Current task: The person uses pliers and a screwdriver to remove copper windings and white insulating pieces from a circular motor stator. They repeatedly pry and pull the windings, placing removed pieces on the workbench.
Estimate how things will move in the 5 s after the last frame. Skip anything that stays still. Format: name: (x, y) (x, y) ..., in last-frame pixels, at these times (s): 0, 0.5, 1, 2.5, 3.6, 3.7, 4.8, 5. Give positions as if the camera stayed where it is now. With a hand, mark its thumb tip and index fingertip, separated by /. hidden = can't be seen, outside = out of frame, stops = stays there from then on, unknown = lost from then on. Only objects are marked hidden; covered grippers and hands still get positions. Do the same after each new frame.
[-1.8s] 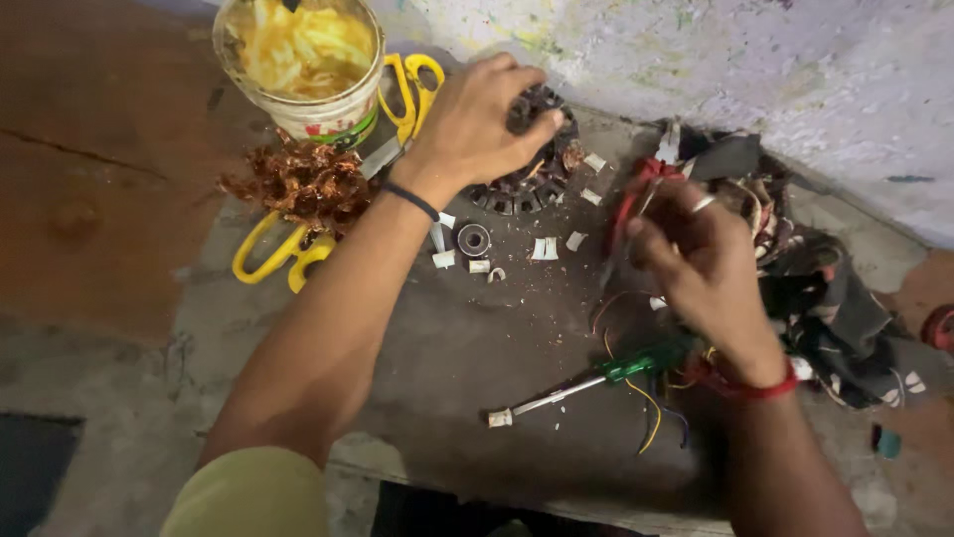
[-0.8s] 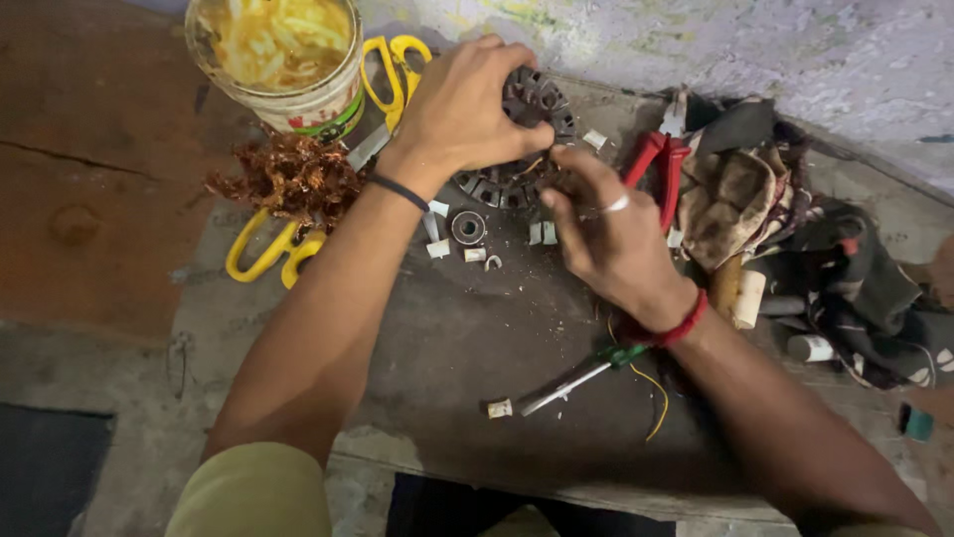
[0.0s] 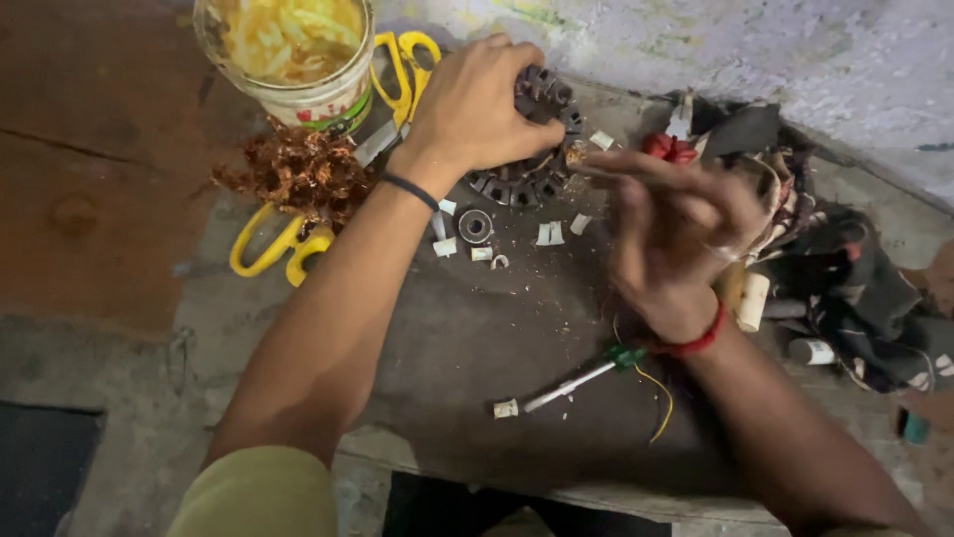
left hand: (554, 128)/(532, 60) (556, 125)/(531, 60) (556, 119)/(528, 56) (560, 131)/(534, 51) (556, 126)/(528, 48) (555, 128)/(528, 53) (557, 127)/(526, 39) (557, 129)/(522, 44)
right hand: (622, 183)/(680, 176) (617, 178)/(652, 155) (633, 187)/(687, 170) (621, 194)/(621, 182) (599, 181)/(613, 167) (599, 180)/(623, 166) (608, 186)/(633, 173) (586, 182)/(608, 177)

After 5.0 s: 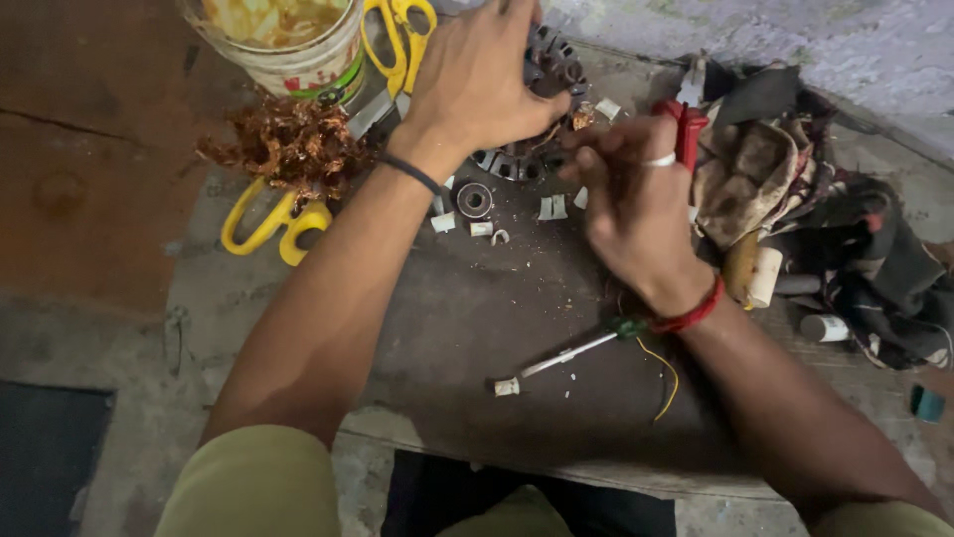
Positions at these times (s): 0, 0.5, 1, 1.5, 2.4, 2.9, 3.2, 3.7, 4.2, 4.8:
left hand: (562, 99)/(524, 6) (568, 90)/(536, 4) (562, 94)/(525, 14) (558, 88)/(531, 17) (569, 91)/(537, 20) (573, 87)/(540, 14) (570, 96)/(538, 16) (570, 93)/(538, 13) (570, 92)/(540, 11) (542, 62)/(515, 22)
right hand: (591, 153)/(614, 147) (596, 169)/(612, 135) (640, 164)/(641, 146) (630, 132)/(671, 100) (621, 153)/(640, 136) (628, 147)/(655, 134) (606, 160)/(624, 142) (617, 177)/(593, 153) (632, 152)/(632, 139) (636, 158)/(648, 154)

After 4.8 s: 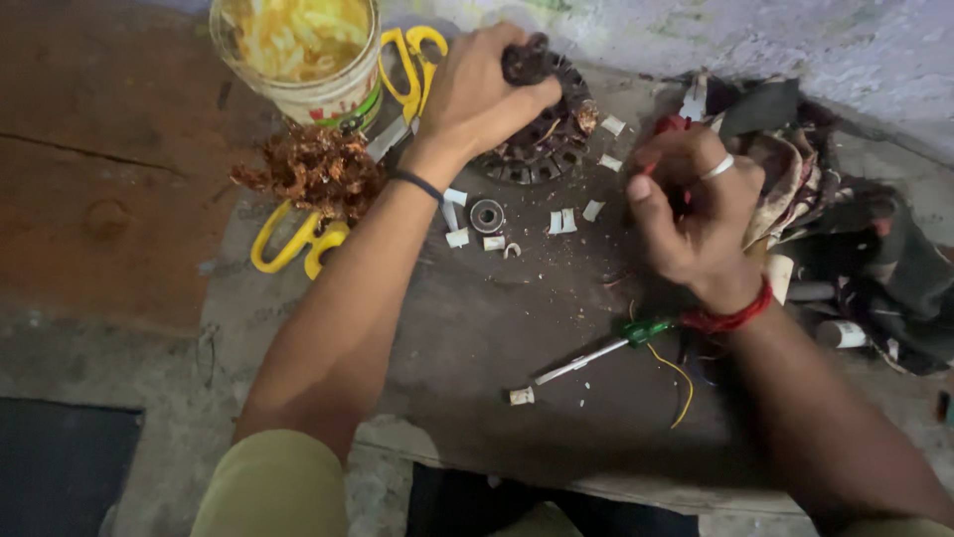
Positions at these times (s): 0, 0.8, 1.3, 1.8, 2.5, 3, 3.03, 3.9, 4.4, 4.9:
circular motor stator with shaft: (529, 119) (552, 115) (555, 104) (563, 132) (558, 135) (522, 217) (522, 217) (580, 142) (531, 146) (542, 126)
red-handled cutting pliers: (681, 128) (681, 128) (681, 128) (681, 128) (681, 128) (681, 128) (681, 128) (681, 128) (681, 128) (666, 147)
thin metal rod: (619, 181) (630, 201) stops
left hand: (549, 84)/(522, 48) (523, 52)/(554, 67) (516, 46)/(542, 66) (547, 59)/(571, 87) (520, 13)/(526, 26) (508, 42)/(501, 68) (512, 44)/(504, 63) (579, 58)/(582, 70) outside/(529, 31) (569, 53)/(534, 70)
right hand: (642, 171)/(654, 167) (599, 165)/(642, 114) (589, 188)/(613, 179) (609, 151)/(637, 122) (650, 116)/(676, 133) (576, 206)/(596, 161) (564, 228)/(581, 173) (633, 119)/(601, 106) (643, 168)/(708, 151) (645, 168)/(654, 169)

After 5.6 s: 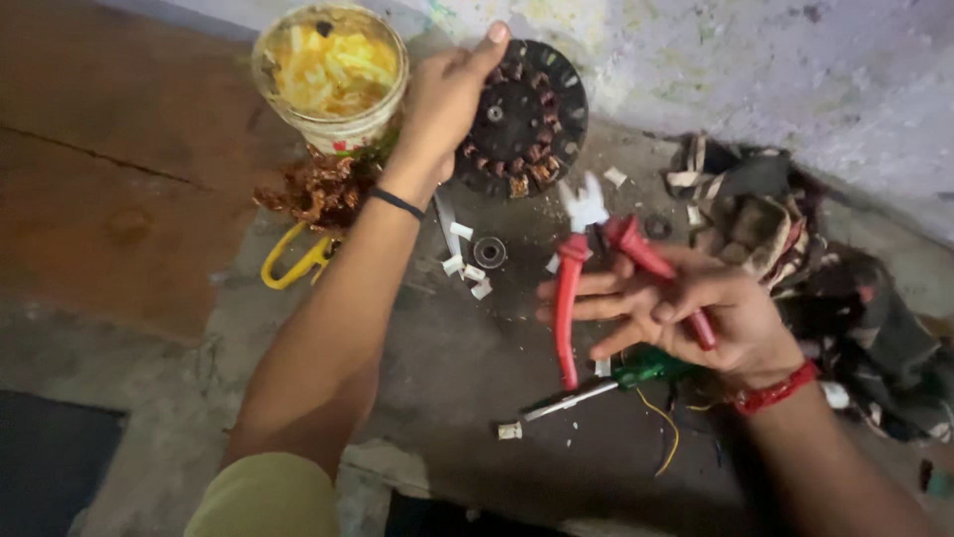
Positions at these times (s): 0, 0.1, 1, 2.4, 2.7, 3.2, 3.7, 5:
circular motor stator with shaft: (516, 119) (512, 121) (508, 127) (530, 135) (541, 139) (551, 169) (483, 261) (532, 239)
red-handled cutting pliers: (601, 254) (587, 257) (599, 274) (582, 285) (587, 292) (691, 219) (694, 221) (667, 224)
left hand: (496, 35)/(492, 76) (495, 37)/(488, 84) (484, 40)/(490, 54) (481, 39)/(473, 85) (497, 53)/(483, 92) (584, 170)/(543, 158) (583, 183)/(551, 171) (555, 260)/(584, 142)
right hand: (673, 311)/(585, 249) (655, 319)/(578, 264) (605, 283)/(571, 272) (587, 323)/(537, 275) (582, 322)/(557, 293) (674, 215)/(656, 198) (659, 224)/(660, 210) (661, 232)/(630, 206)

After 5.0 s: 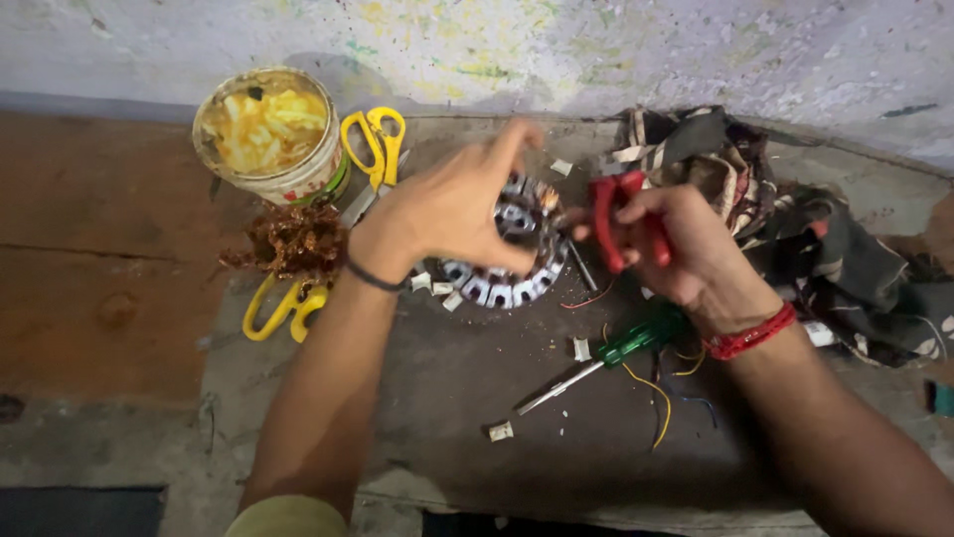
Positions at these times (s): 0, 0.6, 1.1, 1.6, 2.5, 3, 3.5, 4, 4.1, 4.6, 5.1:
circular motor stator with shaft: (501, 242) (498, 176) (472, 187) (486, 195) (482, 181) (486, 177) (488, 174) (498, 178) (495, 177) (507, 164) (485, 173)
red-handled cutting pliers: (620, 201) (619, 208) (581, 258) (591, 264) (562, 257) (567, 262) (577, 246) (594, 239) (594, 226) (638, 226) (637, 202)
left hand: (526, 258)/(531, 140) (504, 151)/(501, 117) (480, 170)/(492, 114) (489, 201)/(523, 118) (498, 146)/(483, 136) (494, 138)/(488, 113) (495, 142)/(509, 129) (508, 135)/(517, 116) (517, 119)/(517, 110) (500, 109)/(512, 114) (477, 125)/(492, 115)
right hand: (624, 210)/(592, 190) (657, 260)/(587, 180) (653, 306)/(566, 219) (634, 309)/(581, 279) (599, 296)/(532, 268) (597, 283)/(541, 273) (568, 260)/(562, 270) (589, 261)/(604, 275) (597, 248)/(614, 232) (641, 263)/(639, 262) (623, 216)/(624, 211)

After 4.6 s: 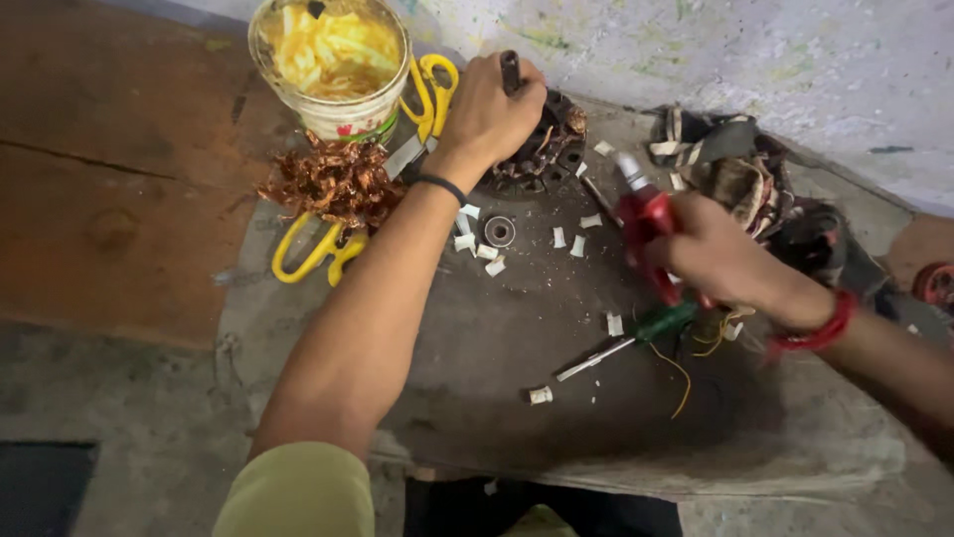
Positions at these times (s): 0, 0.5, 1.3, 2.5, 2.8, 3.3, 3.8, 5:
circular motor stator with shaft: (529, 142) (507, 148) (489, 137) (516, 142) (517, 139) (524, 139) (563, 110) (527, 138)
red-handled cutting pliers: (650, 219) (650, 196) (669, 208) stops
thin metal rod: (601, 201) (601, 201) (601, 201) (630, 109) (637, 90) (594, 128) (631, 83) (622, 101)
left hand: (532, 85)/(540, 92) (508, 97)/(521, 90) (447, 86)/(459, 102) (499, 77)/(538, 101) (498, 69)/(519, 91) (527, 23)/(511, 72) (567, 92)/(542, 82) (562, 110)/(522, 99)
right hand: (647, 254)/(642, 254) (634, 209)/(630, 204) (706, 509)/(689, 472) (583, 209)/(578, 195) (661, 76)/(654, 72) (597, 129)/(594, 119) (609, 97)/(624, 83) (602, 120)/(640, 60)

